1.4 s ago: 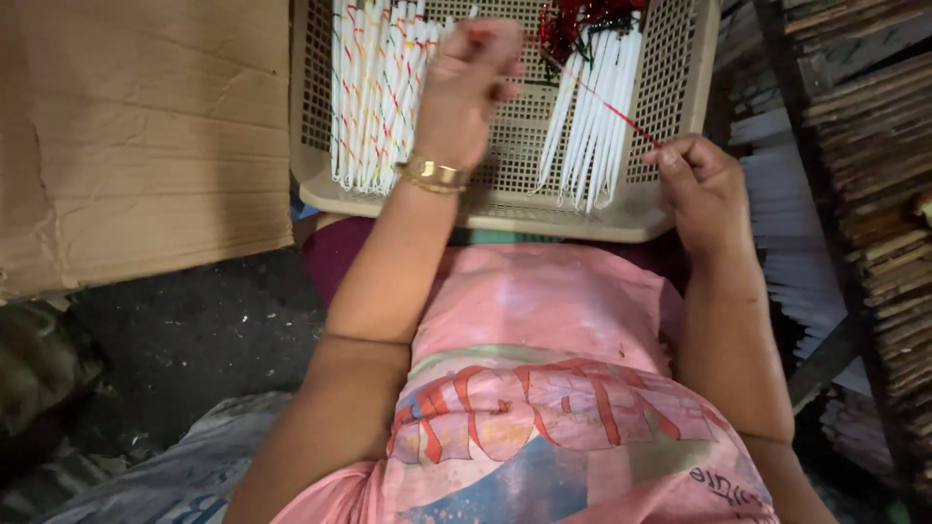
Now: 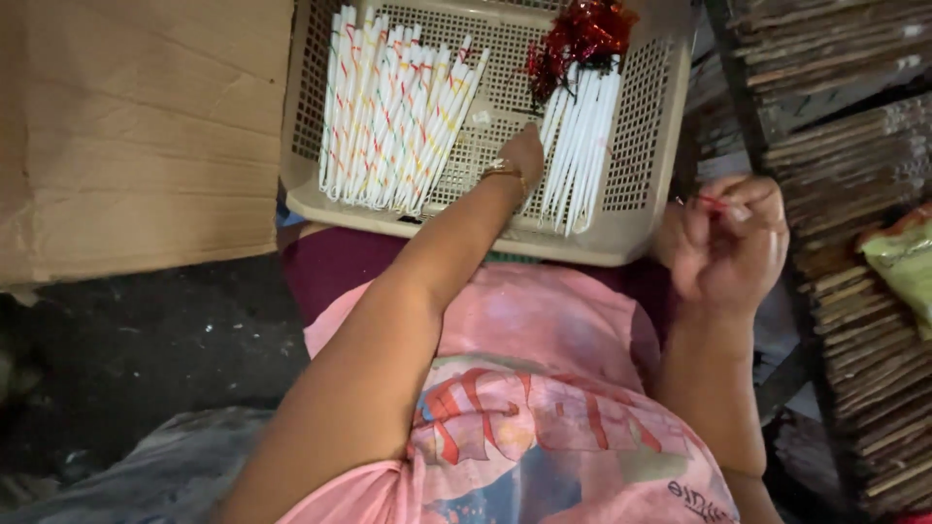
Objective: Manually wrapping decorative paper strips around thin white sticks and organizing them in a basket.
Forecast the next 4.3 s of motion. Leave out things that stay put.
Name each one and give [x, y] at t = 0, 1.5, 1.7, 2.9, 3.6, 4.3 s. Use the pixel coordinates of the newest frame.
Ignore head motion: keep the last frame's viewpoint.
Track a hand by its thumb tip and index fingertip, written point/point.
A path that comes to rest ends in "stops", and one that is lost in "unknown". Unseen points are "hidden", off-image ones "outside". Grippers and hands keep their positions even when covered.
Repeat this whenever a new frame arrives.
thin white stick: hidden [573, 129] [607, 170] [594, 225] [599, 209] [586, 218]
red foil strip: [714, 205] [724, 180] [677, 196] [695, 206] [656, 175] [650, 174]
left hand: [531, 161]/[527, 129] [581, 140]/[612, 113] [615, 180]/[633, 162] [634, 188]/[654, 176] [636, 199]/[660, 155] [629, 191]/[656, 151]
right hand: [727, 212]/[729, 215] [733, 185]/[732, 180] [686, 199]/[676, 201] [646, 190]/[662, 187] [664, 182]/[670, 185] [663, 182]/[657, 186]

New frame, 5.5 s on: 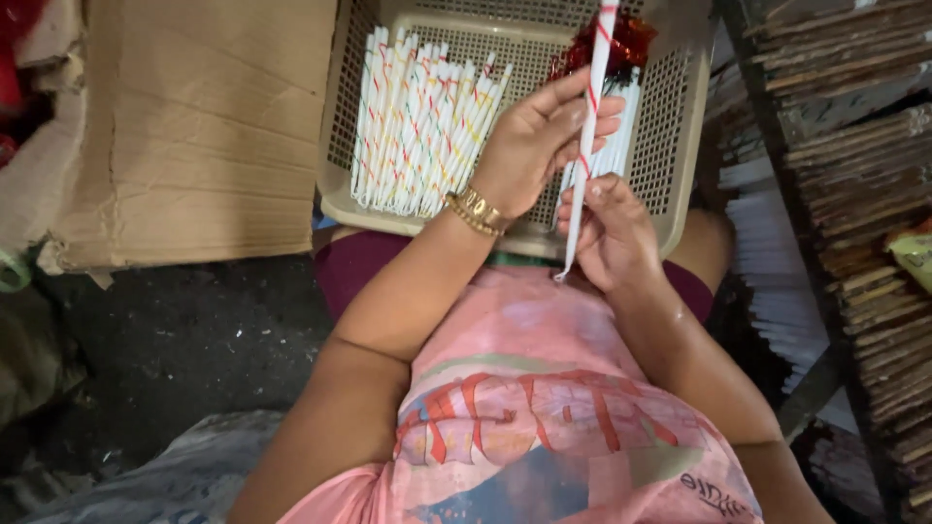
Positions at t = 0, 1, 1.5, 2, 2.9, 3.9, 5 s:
thin white stick: [588, 131] [598, 122] [552, 98] [470, 131] [466, 159] [457, 218] [479, 205]
red foil strip: [593, 102] [597, 127] [557, 107] [487, 138] [484, 164] [483, 222] [472, 203]
left hand: [587, 112]/[595, 74] [594, 142]/[616, 92] [614, 188]/[606, 102] [612, 205]/[594, 113] [609, 215]/[590, 120] [621, 248]/[605, 152] [603, 257]/[585, 161]
right hand: [589, 190]/[593, 196] [619, 197]/[620, 202] [625, 188]/[633, 188] [625, 202]/[635, 205] [643, 203]/[654, 214] [652, 245]/[651, 248] [631, 264]/[627, 248]

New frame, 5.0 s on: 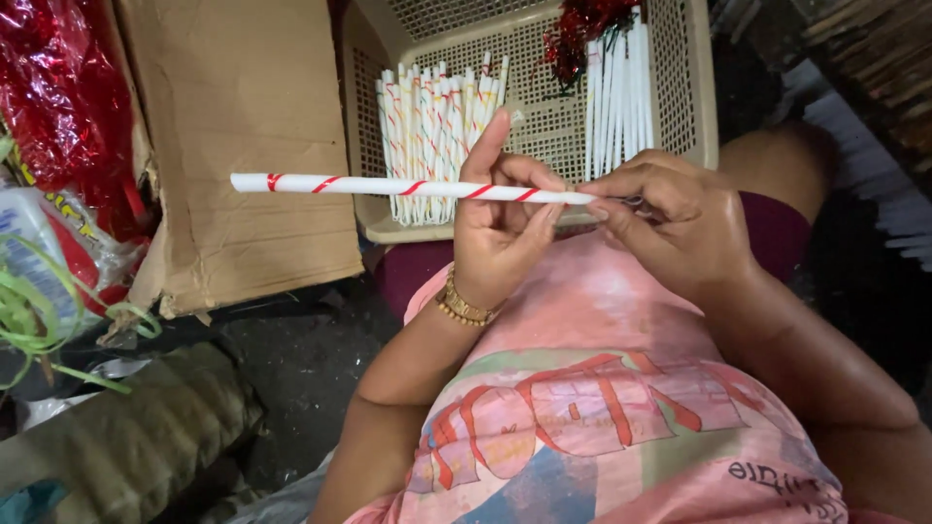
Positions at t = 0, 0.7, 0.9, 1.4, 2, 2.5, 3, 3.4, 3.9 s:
thin white stick: [422, 188] [423, 189] [418, 186] [451, 101] hidden hidden hidden hidden hidden
red foil strip: [415, 188] [427, 189] [438, 186] [448, 98] hidden hidden hidden hidden hidden
orange foil strip: hidden hidden hidden hidden hidden hidden [603, 146] [573, 157] [601, 155]
left hand: [557, 203]/[501, 118] [551, 190]/[545, 132] [564, 190]/[563, 141] [542, 149]/[532, 97] [524, 120]/[538, 97] [529, 89]/[542, 85] [598, 152]/[600, 139] [573, 140]/[572, 128] [587, 142]/[587, 134]
right hand: [593, 203]/[587, 189] [595, 185]/[593, 176] [587, 172]/[593, 183] [676, 103]/[648, 106] [619, 195]/[612, 172] [625, 165]/[615, 145] [603, 160]/[606, 137] [632, 157]/[628, 125] [629, 163]/[633, 145]

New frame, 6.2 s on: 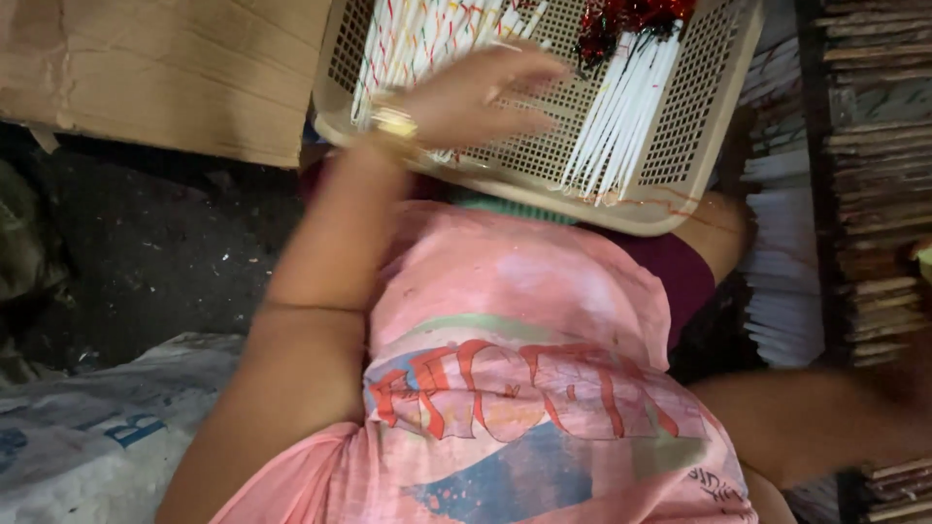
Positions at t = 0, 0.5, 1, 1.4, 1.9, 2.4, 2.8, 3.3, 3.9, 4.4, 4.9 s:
orange foil strip: [663, 204] [719, 126] [709, 162] [699, 195] [662, 167] [685, 225] [672, 196] [776, 181] [683, 223] [696, 232] [692, 217]
thin white stick: hidden hidden hidden hidden hidden hidden hidden hidden [579, 133] [647, 138] [648, 187]
left hand: [553, 132]/[561, 108] [517, 75]/[545, 65] [507, 102]/[528, 114] [653, 173]/[643, 179] [538, 111]/[527, 121] [637, 246]/[625, 246] [674, 202]/[660, 191] [574, 149]/[576, 128] [560, 160]/[577, 147] [657, 145]/[692, 129] [692, 185]/[724, 147]
right hand: [872, 240]/[876, 231] [922, 252]/[911, 239] [795, 214]/[804, 187] [738, 205]/[729, 210] unknown

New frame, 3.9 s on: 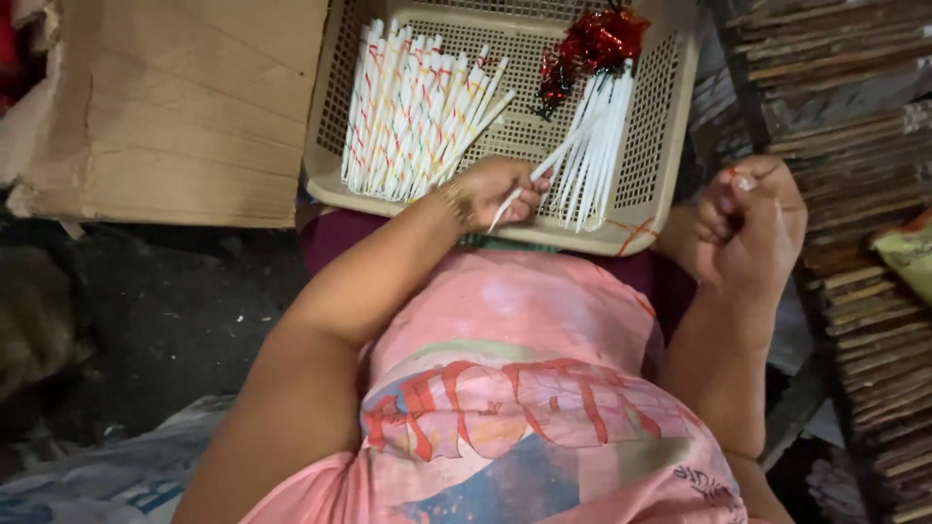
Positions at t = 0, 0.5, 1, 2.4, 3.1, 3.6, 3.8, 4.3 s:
orange foil strip: [648, 233] [657, 239] [652, 226] [660, 174] [611, 131] [624, 70] [610, 94] [622, 107]
thin white stick: [548, 163] [594, 159] [604, 203] [609, 199] [600, 150] [614, 132] [610, 97] [623, 101]
left hand: [534, 189]/[548, 176] [603, 165]/[633, 147] [638, 195]/[659, 159] [636, 185]/[663, 153] [608, 66]/[660, 51] [633, 142]/[627, 126] [607, 119]/[615, 85] [618, 165]/[626, 133]
right hand: [741, 180]/[740, 184] [719, 197]/[711, 196] [662, 185]/[665, 190] [681, 183]/[668, 189] [611, 186]/[610, 187] [617, 180]/[619, 191] [608, 188]/[610, 196] [627, 186]/[627, 187]

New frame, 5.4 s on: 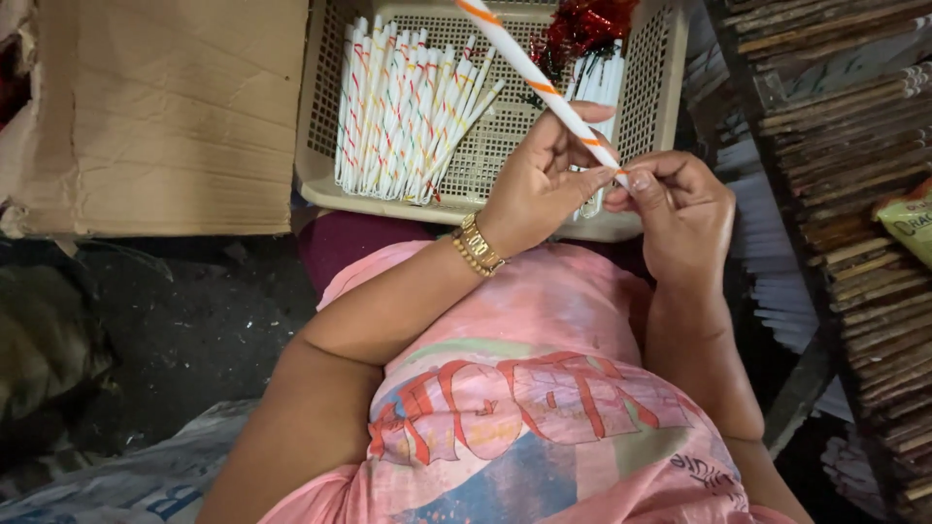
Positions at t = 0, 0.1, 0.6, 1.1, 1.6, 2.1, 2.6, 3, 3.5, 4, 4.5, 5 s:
orange foil strip: [543, 89] [518, 85] [486, 98] [490, 106] [478, 126] [476, 126] [677, 228] [708, 221] [687, 159] [651, 215] [662, 208] [657, 210]
thin white stick: [539, 84] [518, 82] [483, 96] [483, 101] [474, 124] [485, 133] [395, 58] hidden hidden hidden hidden hidden
thin white stick: hidden hidden hidden hidden hidden hidden hidden hidden [577, 142] [602, 161] [637, 193] [635, 204]
left hand: [610, 174]/[604, 114] [614, 178]/[609, 138] [609, 185]/[598, 154] [607, 185]/[583, 141] [604, 181]/[592, 146] [615, 192]/[628, 173] [429, 138]/[426, 121] [519, 167]/[515, 153] [563, 187]/[570, 177] [617, 146]/[644, 114] [670, 178]/[690, 135] [666, 174]/[686, 147]
right hand: [638, 170]/[637, 177] [636, 172]/[642, 184] [635, 181]/[653, 191] [614, 189]/[633, 212] [620, 183]/[635, 207] [630, 183]/[632, 207] [810, 155]/[805, 175] [782, 170]/[794, 202] [711, 156]/[695, 158] [690, 174]/[681, 170] [695, 166]/[697, 165] [694, 170]/[682, 181]

